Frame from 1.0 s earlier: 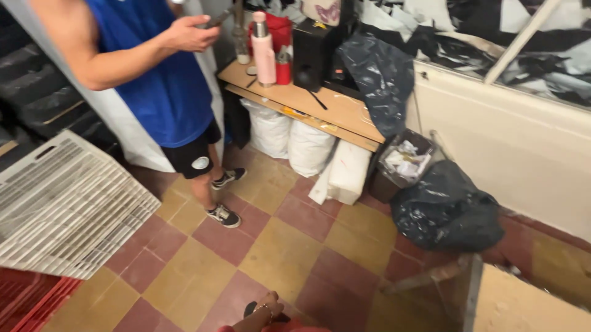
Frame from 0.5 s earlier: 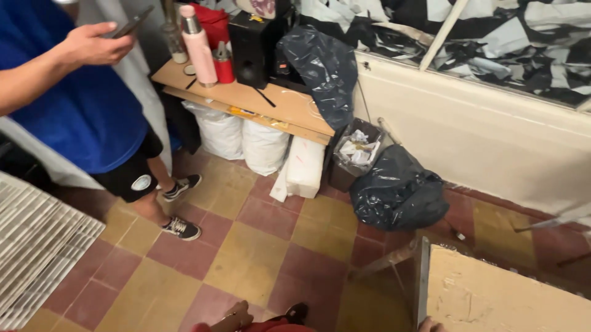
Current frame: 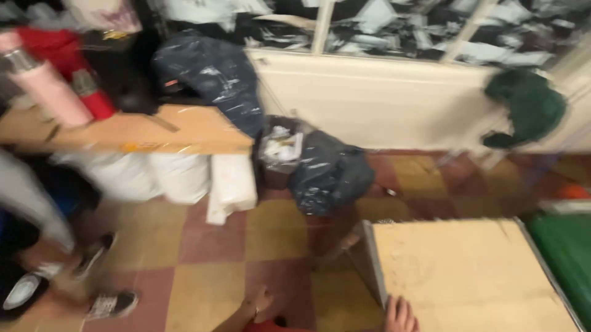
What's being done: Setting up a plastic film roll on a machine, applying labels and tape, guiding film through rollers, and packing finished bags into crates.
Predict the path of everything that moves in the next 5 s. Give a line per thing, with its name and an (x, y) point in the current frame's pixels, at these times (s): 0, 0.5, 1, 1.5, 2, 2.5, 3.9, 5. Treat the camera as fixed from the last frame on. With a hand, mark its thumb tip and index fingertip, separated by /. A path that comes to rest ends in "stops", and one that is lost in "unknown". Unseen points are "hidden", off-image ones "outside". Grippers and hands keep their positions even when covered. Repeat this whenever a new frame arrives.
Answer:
left hand: (281, 290)/(271, 290) (382, 277)/(386, 269) outside/(455, 323) outside/(447, 320) outside/(450, 321) outside/(447, 331) outside/(447, 328) outside/(447, 326)
right hand: (391, 300)/(392, 293) outside/(406, 330) outside outside outside outside outside outside

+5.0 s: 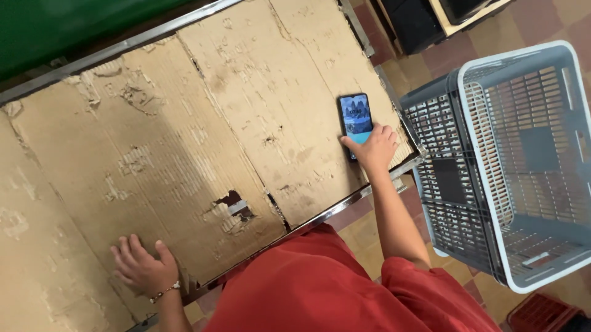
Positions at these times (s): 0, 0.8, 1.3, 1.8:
black smartphone: (356, 126) (345, 126) (343, 124) (349, 124)
right hand: (342, 139)/(376, 126) (344, 146)/(361, 112) (343, 148)/(361, 111) (379, 125)/(379, 109)

